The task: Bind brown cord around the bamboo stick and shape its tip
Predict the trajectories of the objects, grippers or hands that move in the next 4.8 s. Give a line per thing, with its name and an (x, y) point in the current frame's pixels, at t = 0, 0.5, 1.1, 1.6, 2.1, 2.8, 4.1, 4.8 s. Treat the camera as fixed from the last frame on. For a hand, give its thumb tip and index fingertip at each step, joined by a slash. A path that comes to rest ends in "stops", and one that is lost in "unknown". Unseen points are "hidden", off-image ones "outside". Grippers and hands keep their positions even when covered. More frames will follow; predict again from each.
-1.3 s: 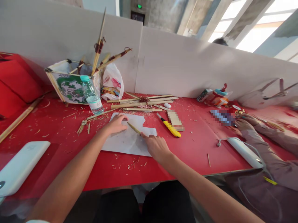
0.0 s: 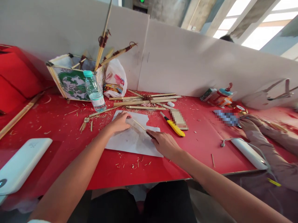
pointed bamboo stick with brown cord bindings: (143, 129) (135, 128) (138, 130) (137, 128) (138, 128) (140, 132) (141, 131) (139, 128)
right hand: (153, 139)/(147, 131) (148, 137)/(139, 130) (152, 140)/(143, 133) (153, 140)/(143, 132) (154, 143)/(145, 134) (153, 146)/(144, 136) (153, 141)/(144, 133) (154, 140)/(145, 129)

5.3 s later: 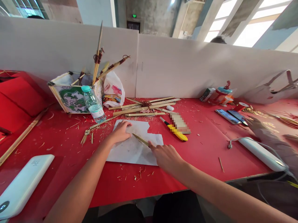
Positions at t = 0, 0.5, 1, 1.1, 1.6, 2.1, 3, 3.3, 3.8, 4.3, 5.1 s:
pointed bamboo stick with brown cord bindings: (144, 142) (143, 141) (144, 141) (146, 143) (147, 145) (145, 142) (141, 141) (144, 147) (142, 145) (137, 134) (143, 139)
right hand: (157, 151)/(147, 139) (158, 153)/(148, 140) (158, 152)/(148, 139) (160, 154)/(150, 141) (161, 156)/(150, 142) (159, 153)/(149, 141) (157, 154)/(147, 141) (158, 160)/(148, 145) (159, 160)/(148, 145) (149, 145)/(142, 135) (158, 152)/(148, 140)

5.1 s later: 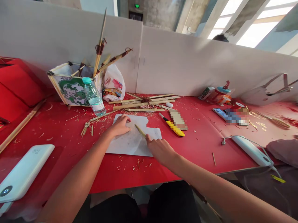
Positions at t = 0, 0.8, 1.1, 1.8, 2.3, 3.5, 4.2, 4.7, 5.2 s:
pointed bamboo stick with brown cord bindings: (142, 133) (142, 129) (137, 132) (143, 129) (138, 138) (136, 131) (133, 129) (136, 131) (146, 144)
right hand: (156, 145)/(147, 134) (153, 138)/(147, 129) (149, 144)/(142, 133) (152, 140)/(147, 130) (149, 151)/(141, 139) (143, 140)/(139, 132) (139, 138)/(136, 133) (146, 141)/(140, 132) (161, 158)/(150, 145)

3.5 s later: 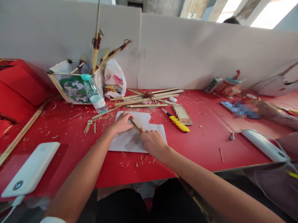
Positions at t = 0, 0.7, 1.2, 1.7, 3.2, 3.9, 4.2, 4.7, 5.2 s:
pointed bamboo stick with brown cord bindings: (138, 128) (136, 126) (138, 128) (149, 141) (140, 126) (140, 128) (147, 138) (139, 126) (154, 143)
right hand: (146, 137)/(141, 128) (141, 134)/(138, 129) (148, 138)/(143, 129) (164, 154)/(153, 141) (150, 136)/(144, 127) (151, 137)/(144, 130) (162, 149)/(152, 139) (149, 135)/(143, 128) (175, 160)/(159, 146)

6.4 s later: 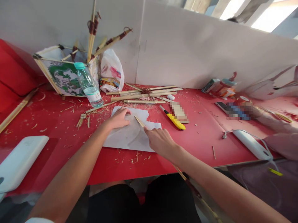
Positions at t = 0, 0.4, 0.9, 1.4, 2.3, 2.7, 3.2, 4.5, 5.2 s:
pointed bamboo stick with brown cord bindings: (142, 125) (139, 122) (140, 124) (141, 124) (140, 123) (140, 123) (140, 124) (147, 128) (154, 134)
left hand: (128, 122)/(130, 115) (129, 122)/(131, 115) (129, 122)/(135, 115) (129, 122)/(136, 118) (129, 122)/(134, 114) (129, 122)/(133, 113) (129, 122)/(132, 115) stops
right hand: (154, 137)/(146, 128) (148, 132)/(142, 124) (146, 133)/(142, 125) (147, 134)/(142, 125) (146, 134)/(141, 125) (147, 134)/(141, 125) (146, 134)/(141, 125) (155, 133)/(146, 128) (167, 144)/(158, 134)

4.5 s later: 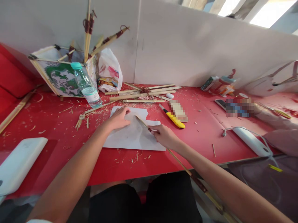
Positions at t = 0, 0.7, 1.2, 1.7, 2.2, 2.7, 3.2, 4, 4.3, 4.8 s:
pointed bamboo stick with brown cord bindings: (147, 127) (154, 134) (142, 124) (148, 133) (140, 124) (149, 135) (139, 122) (139, 122) (150, 135) (193, 111)
right hand: (155, 133)/(146, 128) (167, 143)/(158, 134) (153, 132)/(147, 124) (166, 147)/(153, 132) (152, 133)/(146, 125) (166, 149)/(153, 134) (151, 131)/(145, 123) (151, 131)/(145, 123) (168, 147)/(154, 133) (197, 91)/(189, 89)

